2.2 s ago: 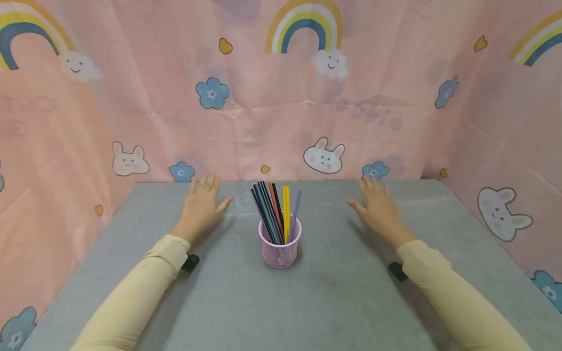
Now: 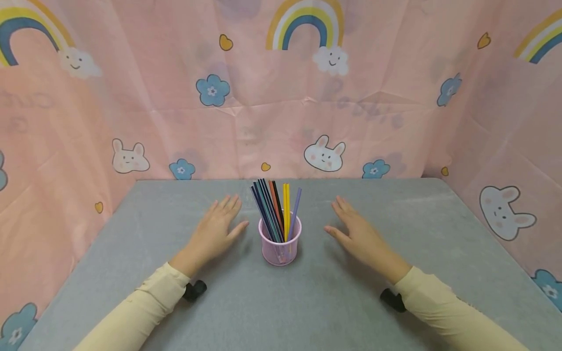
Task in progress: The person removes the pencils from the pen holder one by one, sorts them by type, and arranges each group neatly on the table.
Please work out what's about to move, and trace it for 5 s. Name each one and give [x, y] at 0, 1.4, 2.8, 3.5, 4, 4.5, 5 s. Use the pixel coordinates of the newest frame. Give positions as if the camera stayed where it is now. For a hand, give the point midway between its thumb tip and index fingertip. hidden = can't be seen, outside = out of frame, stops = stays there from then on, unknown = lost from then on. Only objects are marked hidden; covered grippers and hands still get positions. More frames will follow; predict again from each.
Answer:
purple pencil with pink eraser: [293, 219] [293, 219] [293, 219] [293, 220] [293, 219] [296, 211] [303, 202]
left hand: [253, 211] [269, 222] stops
right hand: [336, 215] [321, 222] [311, 212] [303, 200] [303, 197] [307, 188] [317, 177]

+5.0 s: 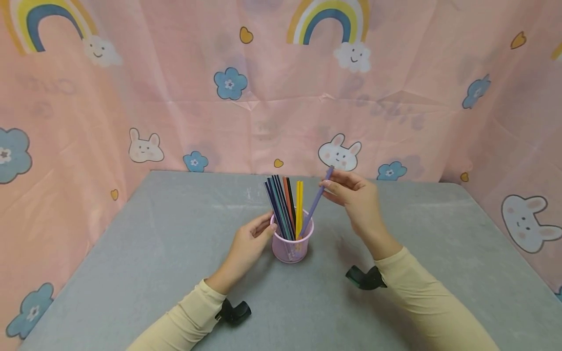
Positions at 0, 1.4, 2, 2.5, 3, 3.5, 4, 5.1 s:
purple pencil with pink eraser: [317, 201] [342, 208] [336, 226] [333, 230] [332, 232] [330, 236] [328, 241] [326, 243]
right hand: [332, 176] [357, 178] [348, 193] [342, 197] [338, 201] [336, 207] [332, 211] [328, 216]

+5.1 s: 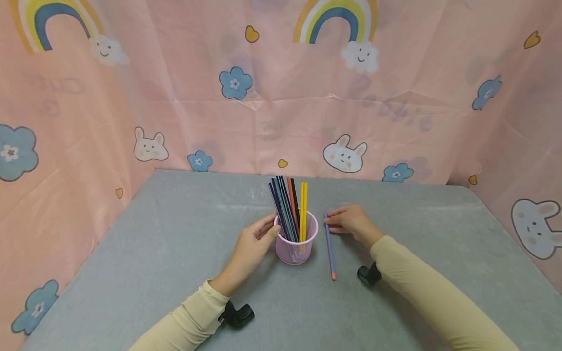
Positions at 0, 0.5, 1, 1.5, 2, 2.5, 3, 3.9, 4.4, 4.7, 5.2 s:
right hand: [333, 218] [331, 219] [334, 218] [338, 211] [332, 199] [322, 192] [316, 192] [312, 192] [311, 192] [313, 192] [315, 188]

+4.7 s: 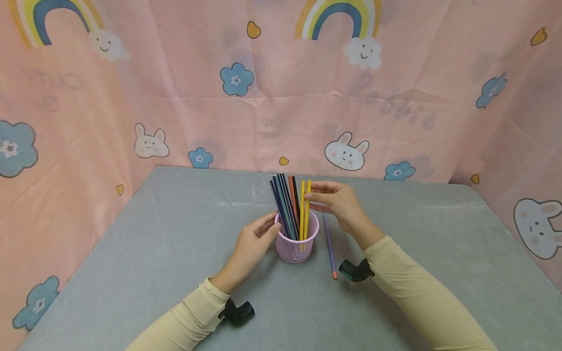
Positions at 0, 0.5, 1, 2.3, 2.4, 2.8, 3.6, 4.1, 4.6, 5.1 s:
yellow pencil with blue eraser: [307, 214] [309, 211] [313, 206] [331, 192] [335, 192] [343, 201] [345, 225] [346, 233] [345, 237] [344, 240]
right hand: [314, 190] [317, 186] [321, 179] [344, 162] [347, 163] [353, 172] [352, 193] [350, 199] [347, 204] [346, 206]

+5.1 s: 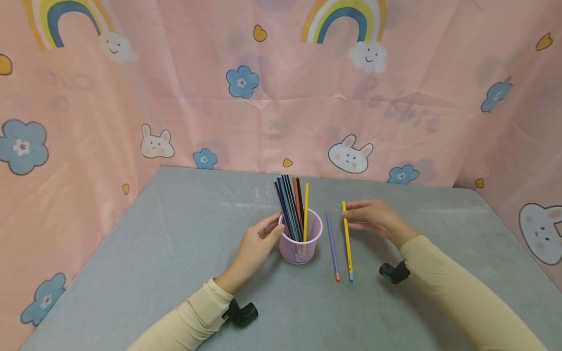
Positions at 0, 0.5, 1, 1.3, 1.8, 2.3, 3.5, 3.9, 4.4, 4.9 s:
right hand: [349, 209] [346, 214] [343, 218] [343, 219] [345, 216] [342, 204] [315, 191] stops

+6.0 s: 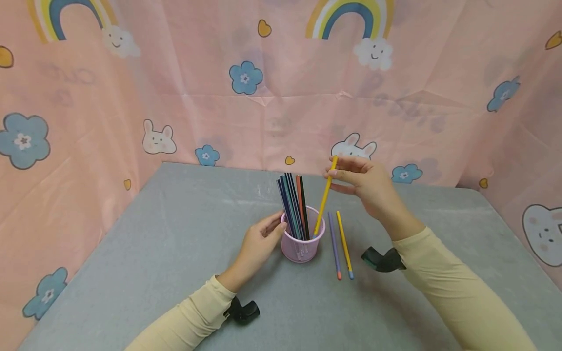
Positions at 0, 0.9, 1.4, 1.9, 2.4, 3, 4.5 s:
yellow pencil with blue eraser: [325, 198] [353, 198] [359, 217] [361, 230] [360, 237] [359, 241] [356, 244]
right hand: [334, 166] [364, 165] [365, 183] [364, 195] [362, 203] [358, 209] [355, 217]

